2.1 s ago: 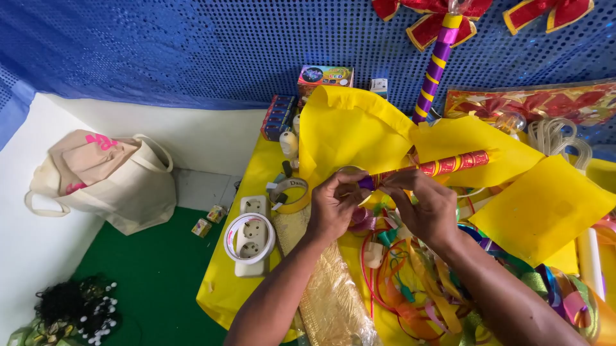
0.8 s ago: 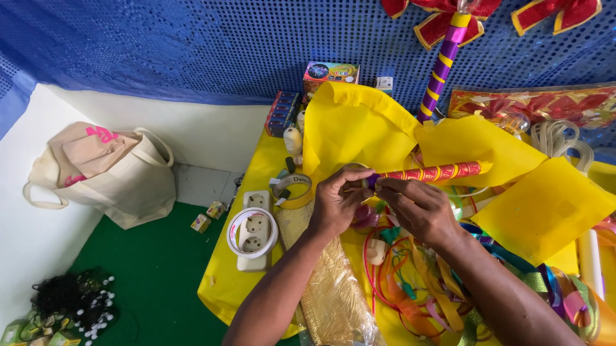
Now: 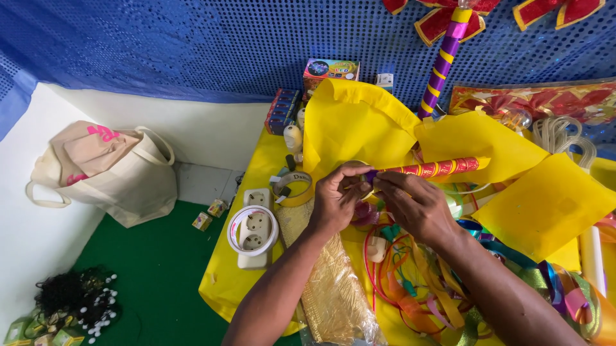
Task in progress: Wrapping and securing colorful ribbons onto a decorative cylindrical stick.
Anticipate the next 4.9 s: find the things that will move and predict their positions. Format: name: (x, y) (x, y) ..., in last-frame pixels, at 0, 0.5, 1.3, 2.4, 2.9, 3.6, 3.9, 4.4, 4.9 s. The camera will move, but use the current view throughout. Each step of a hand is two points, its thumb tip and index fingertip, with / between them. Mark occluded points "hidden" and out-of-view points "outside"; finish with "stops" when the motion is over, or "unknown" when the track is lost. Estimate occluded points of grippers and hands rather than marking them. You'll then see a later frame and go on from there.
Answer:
red decorative stick with yellow spiral ribbon and purple tip: (426, 170) (429, 167) (430, 173) (440, 166) (444, 162) (443, 157) (439, 157) (432, 171) (443, 189)
left hand: (370, 181)/(370, 169) (354, 171)/(354, 161) (354, 174)/(360, 162) (364, 181)/(363, 170) (367, 179)/(365, 169) (359, 175)/(366, 166) (362, 173)/(369, 164) (370, 179)/(373, 172) (380, 184)/(384, 177)
right hand: (380, 189)/(376, 184) (394, 177)/(407, 151) (406, 180)/(406, 166) (408, 174)/(409, 159) (410, 178)/(413, 159) (410, 169)/(415, 153) (413, 170)/(418, 151) (412, 178)/(412, 165) (401, 190)/(396, 173)

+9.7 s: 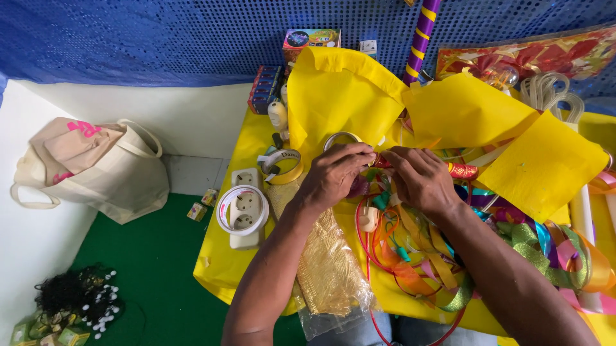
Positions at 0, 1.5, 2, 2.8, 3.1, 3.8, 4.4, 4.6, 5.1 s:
red decorative stick with yellow spiral ribbon and purple tip: (426, 167) (396, 157) (397, 160) (398, 166) (396, 166) (386, 164) (390, 158) (394, 160) (395, 164)
left hand: (363, 162)/(374, 159) (353, 158)/(351, 136) (355, 165)/(355, 141) (356, 167)/(354, 141) (355, 166)/(355, 140) (345, 161)/(345, 136) (343, 158)/(330, 130) (341, 156)/(331, 135) (338, 150)/(332, 139)
right hand: (393, 165)/(385, 155) (364, 154)/(361, 139) (375, 142)/(373, 149) (383, 137)/(381, 141) (377, 142)/(372, 149) (367, 157)/(366, 133) (366, 162)/(358, 139) stops

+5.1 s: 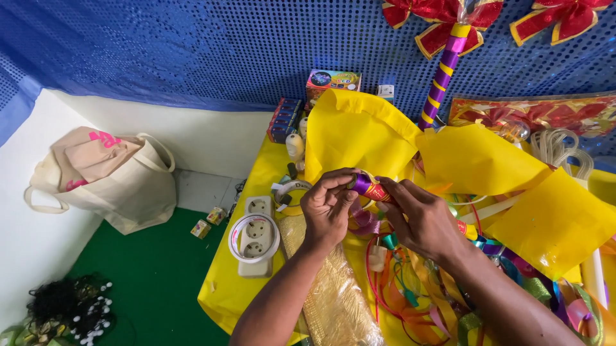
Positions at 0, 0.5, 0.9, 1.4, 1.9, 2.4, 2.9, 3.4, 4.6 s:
red decorative stick with yellow spiral ribbon and purple tip: (413, 207) (419, 206) (425, 205) (428, 207) (428, 206) (431, 203) (429, 203) (424, 213) (423, 219)
left hand: (357, 188)/(352, 177) (354, 190)/(358, 171) (361, 197)/(361, 179) (363, 202)/(360, 187) (363, 200)/(357, 184) (362, 199)/(354, 186) (362, 197)/(355, 187) (370, 199)/(361, 193) (378, 212)/(371, 204)
right hand: (383, 203)/(378, 184) (385, 203)/(381, 181) (387, 205)/(383, 185) (389, 209)/(382, 189) (390, 209)/(385, 189) (391, 207)/(388, 187) (392, 207)/(390, 187) (383, 207)/(384, 193) (390, 203)/(387, 205)

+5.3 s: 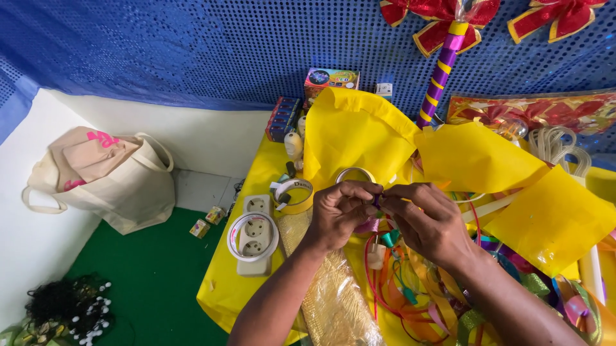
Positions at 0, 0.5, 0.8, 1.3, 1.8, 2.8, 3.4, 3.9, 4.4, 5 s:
red decorative stick with yellow spiral ribbon and purple tip: (424, 217) (424, 217) (422, 219) (435, 201) (441, 199) (442, 201) (452, 204) (459, 202) (461, 201) (444, 192)
left hand: (377, 210)/(370, 201) (381, 209)/(373, 199) (371, 197)/(366, 186) (366, 194)/(362, 182) (373, 207)/(370, 188) (377, 217)/(377, 195) (383, 220)/(381, 202) (384, 212)/(388, 210) (381, 205)/(388, 199) (364, 191)/(370, 183)
right hand: (390, 203)/(384, 205) (386, 207)/(382, 210) (381, 211)/(388, 176) (393, 204)/(397, 187) (399, 206)/(397, 194) (406, 211)/(402, 196) (421, 218)/(413, 197) (432, 216)/(418, 194) (430, 214)/(416, 191) (415, 204)/(418, 174)

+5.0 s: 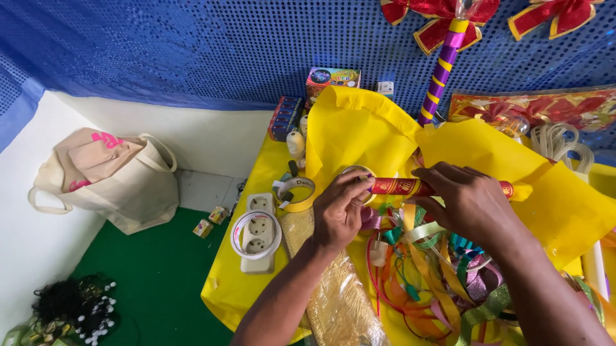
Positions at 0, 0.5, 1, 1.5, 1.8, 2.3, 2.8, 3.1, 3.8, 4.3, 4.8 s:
red decorative stick with yellow spiral ribbon and purple tip: (446, 188) (438, 188) (433, 193) (422, 194) (418, 199) (421, 193) (392, 179) (374, 152) (415, 160) (421, 181) (375, 156)
left hand: (365, 188)/(372, 179) (377, 194)/(359, 159) (368, 188)/(363, 168) (362, 187)/(356, 175) (361, 187)/(357, 183) (371, 201)/(353, 177) (351, 177)/(354, 170) (326, 167)/(327, 161) (361, 192)/(362, 164) (381, 225)/(396, 199) (370, 205)/(372, 177)
right hand: (417, 200)/(420, 171) (418, 198)/(421, 173) (413, 205)/(415, 181) (410, 200)/(415, 202) (407, 203)/(410, 201) (411, 204)/(412, 186) (421, 186)/(419, 161) (494, 147)/(491, 130) (478, 139)/(462, 146) (454, 156)/(449, 154) (493, 148)/(500, 121)

